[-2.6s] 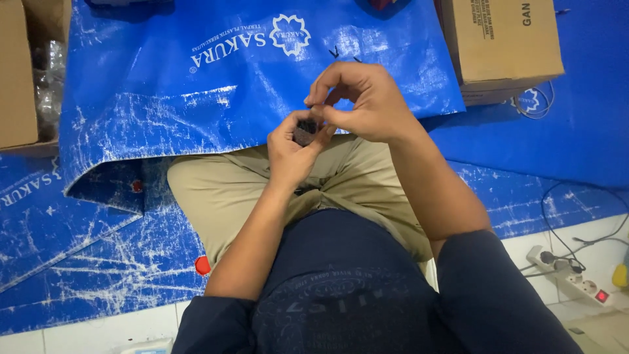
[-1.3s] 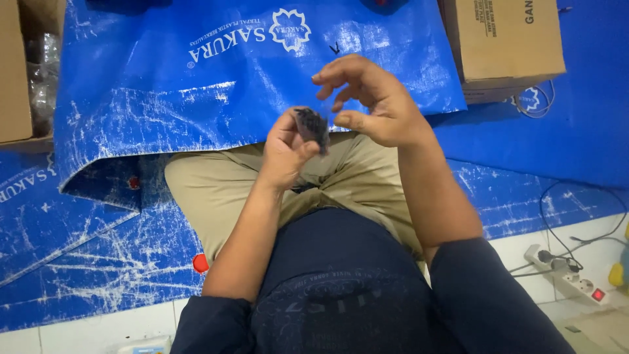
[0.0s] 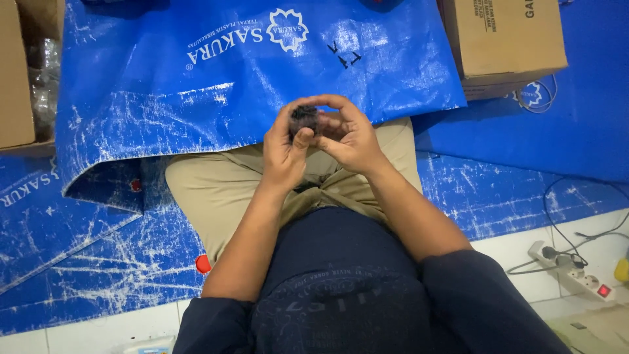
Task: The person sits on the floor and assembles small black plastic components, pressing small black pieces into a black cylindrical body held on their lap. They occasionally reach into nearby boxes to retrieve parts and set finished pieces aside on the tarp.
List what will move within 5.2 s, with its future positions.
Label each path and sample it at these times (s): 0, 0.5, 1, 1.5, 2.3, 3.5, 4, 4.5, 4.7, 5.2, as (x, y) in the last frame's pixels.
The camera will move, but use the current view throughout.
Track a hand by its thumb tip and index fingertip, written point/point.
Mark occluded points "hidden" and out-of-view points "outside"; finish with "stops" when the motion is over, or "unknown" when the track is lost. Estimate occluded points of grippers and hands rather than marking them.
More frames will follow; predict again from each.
small clear bag of black screws: (304, 121) (298, 141) (292, 128) (293, 132) (302, 137) (299, 134) (290, 130) (297, 131) (303, 132) (294, 134)
single black screw: (356, 54) (356, 54) (356, 54) hidden hidden (299, 118) hidden hidden hidden hidden
left hand: (307, 132)/(315, 100) (337, 147)/(319, 136) (317, 117)/(305, 117) (317, 126)/(309, 126) (328, 134)/(317, 134) (323, 130)/(313, 120) (311, 124)/(302, 123) (319, 130)/(305, 105) (321, 139)/(314, 111) (317, 131)/(310, 126)
right hand: (308, 141)/(312, 96) (314, 152)/(312, 93) (317, 121)/(325, 84) (347, 67)/(338, 59) (358, 56)/(356, 57) (310, 117)/(303, 108) (328, 94)/(321, 80) (352, 80)/(346, 76) (353, 58)/(346, 48) (347, 62)/(337, 51)

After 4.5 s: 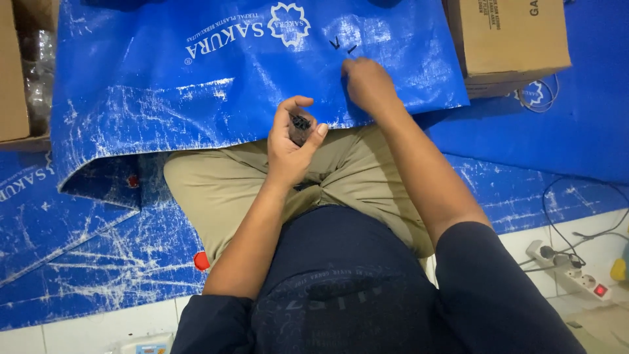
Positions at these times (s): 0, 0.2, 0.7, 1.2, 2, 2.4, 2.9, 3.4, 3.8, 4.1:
small clear bag of black screws: (300, 129) (306, 129) (297, 131) (301, 134) (301, 129) (303, 131) (303, 124) (300, 121) (304, 129) (313, 132)
pair of black screws: (335, 43) (335, 43) hidden hidden (331, 68) (304, 108) hidden hidden hidden hidden
left hand: (323, 128)/(309, 102) (324, 137)/(318, 108) (320, 129)/(313, 123) (327, 132)/(317, 126) (328, 126)/(315, 115) (327, 131)/(317, 117) (319, 136)/(299, 92) (327, 132)/(305, 111) (335, 135)/(322, 117) (334, 136)/(331, 118)
right hand: (354, 78)/(348, 74) (356, 56)/(349, 46) (350, 60)/(339, 48) (360, 58)/(360, 54) (329, 68)/(330, 50) (303, 117)/(302, 103) (313, 125)/(311, 121) (333, 120)/(326, 75) (318, 147)/(332, 152) (313, 147)/(321, 156)

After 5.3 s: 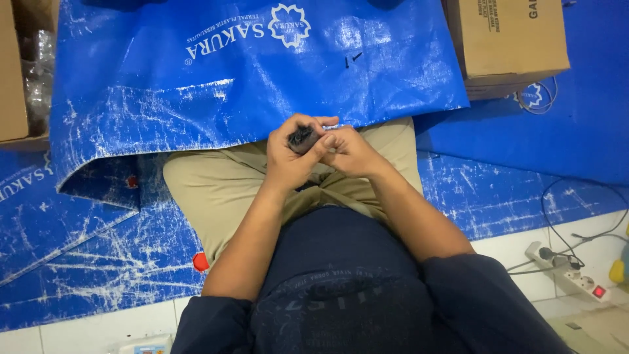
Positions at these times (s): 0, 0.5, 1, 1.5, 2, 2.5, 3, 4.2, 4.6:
small clear bag of black screws: (303, 139) (297, 131) (300, 132) (305, 131) (305, 131) (304, 129) (309, 129) (320, 122) (321, 122)
pair of black screws: (352, 59) hidden hidden hidden hidden (373, 55) (317, 109) hidden hidden
left hand: (337, 134)/(324, 134) (321, 127)/(312, 122) (325, 127)/(317, 127) (332, 130)/(321, 125) (331, 128)/(322, 117) (328, 126)/(320, 120) (334, 131)/(320, 121) (338, 139)/(316, 114) (337, 138)/(319, 112)
right hand: (317, 156)/(320, 161) (352, 72)/(339, 56) (364, 72)/(357, 66) (372, 63)/(374, 59) (373, 64)/(374, 61) (376, 61)/(373, 53) (317, 115)/(318, 102) (331, 136)/(326, 101) (334, 139)/(335, 107)

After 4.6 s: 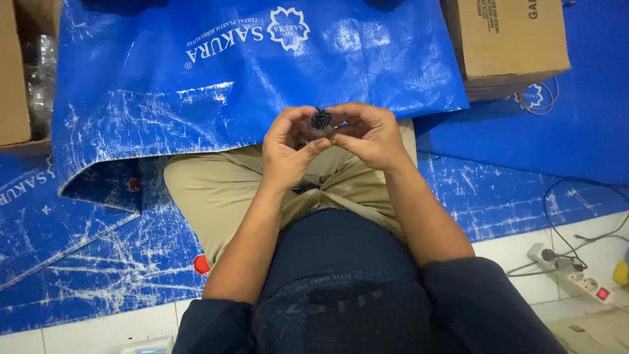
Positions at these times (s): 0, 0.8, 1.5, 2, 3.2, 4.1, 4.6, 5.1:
small clear bag of black screws: (319, 124) (318, 122) (316, 129) (309, 130) (308, 132) stops
left hand: (336, 140)/(317, 113) (329, 129)/(321, 117) (329, 132)/(334, 114) (322, 130)/(330, 105) (330, 134)/(321, 123) (328, 130)/(318, 125) (324, 130)/(314, 114) (325, 129)/(311, 106)
right hand: (333, 140)/(333, 109) (318, 140)/(327, 109) (321, 149)/(330, 125) (316, 147)/(318, 125) outside outside stops

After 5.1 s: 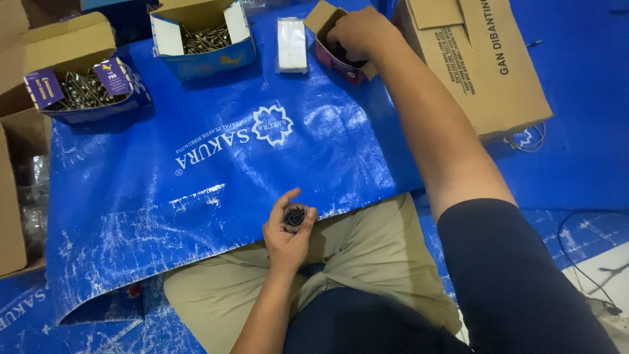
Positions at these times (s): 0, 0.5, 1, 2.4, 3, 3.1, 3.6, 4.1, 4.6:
small clear bag of black screws: (294, 217) (297, 217) (299, 217) (303, 221) (327, 226) (328, 224) (342, 230) (350, 114) (353, 101)
handful of black screws: hidden hidden (339, 48) (332, 131) (329, 137) stops
left hand: (314, 212)/(298, 190) (317, 211)/(308, 210) (319, 212)/(309, 206) (324, 216)/(315, 211) (348, 226)/(339, 221) (349, 226)/(340, 219) (352, 240)/(349, 221) (347, 95)/(343, 109) (348, 88)/(348, 75)
right hand: (355, 44)/(339, 41) (354, 48)/(336, 43) (355, 51)/(339, 44) (345, 132)/(333, 119) (340, 241)/(337, 189) (338, 245)/(335, 190) (335, 236)/(336, 186) (330, 123)/(321, 111) (332, 109)/(337, 99)

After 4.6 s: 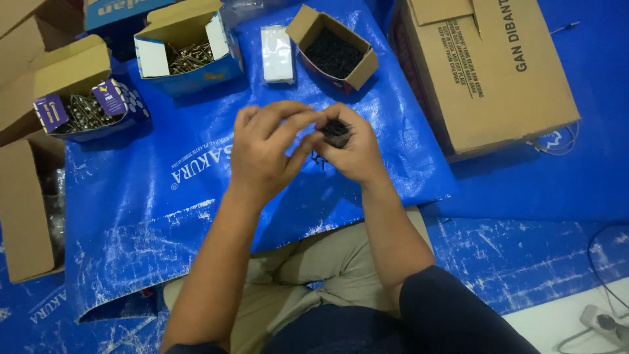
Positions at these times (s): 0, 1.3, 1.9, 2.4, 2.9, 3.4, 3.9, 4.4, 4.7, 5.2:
small clear bag of black screws: (335, 133) (333, 136) (330, 142) (333, 133) (330, 137) (326, 140) (329, 137) (328, 146) (330, 148) (330, 140)
left hand: (320, 132)/(318, 118) (311, 127)/(310, 120) (319, 127)/(324, 127) (323, 214)/(330, 201) (324, 198)/(328, 198) (306, 135)/(309, 128) (324, 139)/(319, 141) (323, 138)/(324, 145) (324, 135)/(332, 140) (315, 127)/(327, 138)
right hand: (313, 141)/(317, 131) (304, 143)/(317, 131) (303, 152)/(311, 140) (306, 139)/(318, 120) (303, 139)/(314, 121) (306, 142)/(315, 123) (306, 149)/(315, 124) (302, 154)/(306, 142) (311, 154)/(314, 147) (302, 150)/(309, 138)

